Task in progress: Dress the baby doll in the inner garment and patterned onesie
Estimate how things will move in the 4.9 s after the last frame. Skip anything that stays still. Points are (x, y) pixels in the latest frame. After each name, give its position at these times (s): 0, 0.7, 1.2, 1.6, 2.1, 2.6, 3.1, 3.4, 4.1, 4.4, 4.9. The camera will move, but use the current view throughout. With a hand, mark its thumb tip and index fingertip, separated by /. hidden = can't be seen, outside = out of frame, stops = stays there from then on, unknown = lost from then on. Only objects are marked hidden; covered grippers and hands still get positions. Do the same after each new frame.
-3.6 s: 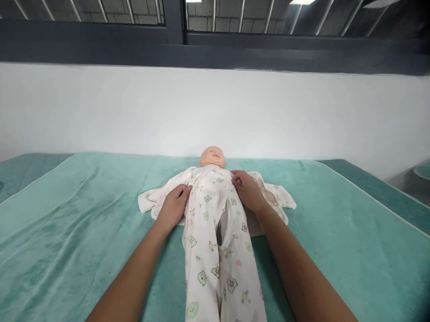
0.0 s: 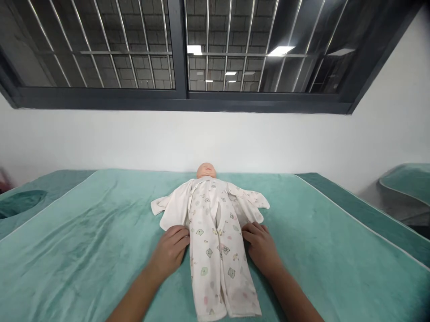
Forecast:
left hand: (184, 241)/(196, 242) (172, 224)/(177, 224) (170, 211)/(167, 211) (170, 211)/(168, 213) (171, 209)/(171, 210) (210, 188)/(214, 198) (204, 177)/(206, 178) (204, 178)/(206, 180) (207, 175)/(209, 176) stops
right hand: (255, 242)/(241, 242) (258, 233)/(249, 231) (245, 195)/(242, 194) (224, 177)/(223, 186) (218, 190)/(214, 183) (217, 186)/(212, 182) (212, 181)/(212, 181) (211, 182)/(212, 184) (214, 175)/(212, 177) (212, 178)/(210, 178) (211, 178)/(208, 178)

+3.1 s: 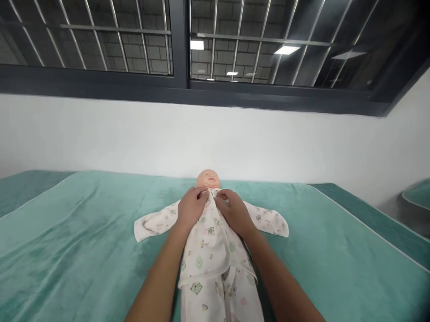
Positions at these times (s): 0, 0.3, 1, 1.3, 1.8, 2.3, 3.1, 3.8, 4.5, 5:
right hand: (217, 197)/(216, 197) (214, 196)/(216, 199) (220, 190)/(217, 192) (217, 193)/(214, 192) (216, 194)/(212, 193) (213, 199)/(206, 197) (214, 197)/(213, 191) (215, 195)/(215, 194) stops

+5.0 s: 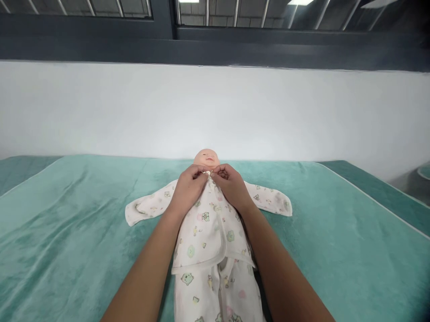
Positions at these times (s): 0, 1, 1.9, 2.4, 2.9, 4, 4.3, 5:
left hand: (207, 174)/(213, 171) (210, 188)/(212, 189) (203, 183)/(202, 186) (205, 183)/(203, 186) (211, 182)/(215, 184) (216, 184)/(213, 186) (212, 190)/(213, 186) (211, 184)/(211, 181)
right hand: (213, 174)/(214, 175) (213, 197)/(219, 198) (217, 198)/(220, 199) (224, 188)/(221, 189) (220, 187)/(218, 187) (215, 193)/(210, 187) (216, 192)/(211, 182) (216, 188)/(216, 187)

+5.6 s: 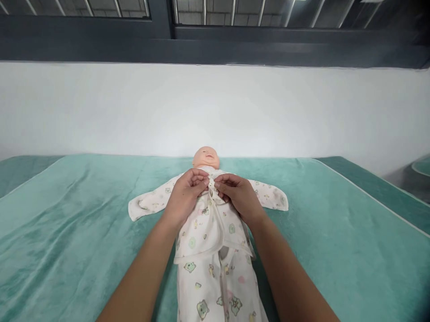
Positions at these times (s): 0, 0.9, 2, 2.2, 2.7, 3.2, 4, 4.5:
left hand: (211, 180)/(209, 177) (212, 179)/(211, 183) (203, 171)/(207, 174) (208, 173)/(209, 173) (203, 172)/(208, 174) (203, 175)/(205, 167) (201, 174)/(207, 173) (200, 170)/(204, 169)
right hand: (215, 184)/(215, 184) (216, 183)/(215, 185) (208, 170)/(209, 171) (211, 172)/(209, 173) (211, 172)/(211, 170) (212, 175)/(208, 174) (218, 175)/(210, 176) (217, 173)/(211, 172)

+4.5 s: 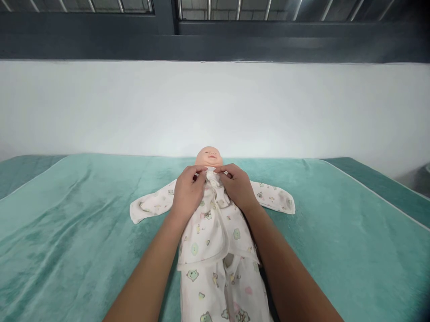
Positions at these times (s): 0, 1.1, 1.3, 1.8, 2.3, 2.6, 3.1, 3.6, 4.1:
left hand: (204, 172)/(209, 171) (187, 171)/(190, 172) (206, 178)/(209, 180) (212, 203)/(209, 203) (212, 202)/(216, 202) (218, 199)/(219, 199) (217, 197)/(217, 199) (217, 198)/(217, 195) (222, 206)/(220, 203)
right hand: (222, 175)/(215, 173) (228, 168)/(228, 171) (229, 199)/(235, 208) (225, 215)/(218, 215) (227, 204)/(229, 211) (225, 203)/(226, 206) (220, 204)/(225, 206) (217, 210)/(225, 207) (216, 212)/(224, 207)

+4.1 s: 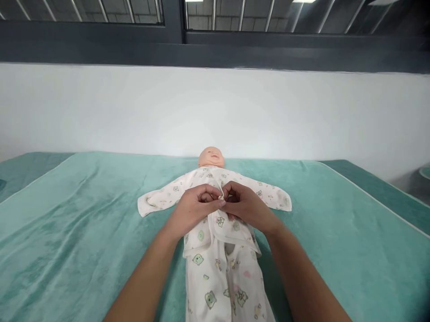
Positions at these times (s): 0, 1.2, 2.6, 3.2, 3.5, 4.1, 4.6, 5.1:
left hand: (224, 199)/(222, 198) (219, 205)/(218, 202) (203, 187)/(193, 200) (191, 267)/(178, 281) (184, 256)/(187, 256) (145, 210)/(141, 217) (127, 198)/(131, 203) (143, 211)/(153, 195)
right hand: (218, 205)/(226, 202) (224, 190)/(227, 203) (240, 223)/(240, 234) (251, 245)/(253, 260) (256, 255)/(256, 264) (289, 203)/(294, 206) (293, 182)/(291, 187) (272, 194)/(271, 182)

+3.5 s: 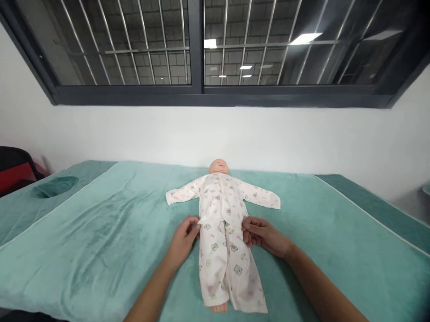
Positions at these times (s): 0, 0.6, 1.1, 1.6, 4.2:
left hand: (200, 224)/(201, 227) (172, 200)/(168, 205) (162, 190)/(163, 195) (170, 201)/(176, 191) (160, 193)/(160, 190)
right hand: (245, 225)/(246, 233) (277, 202)/(283, 206) (282, 188)/(282, 192) (263, 195)/(264, 186) (239, 310)/(245, 290)

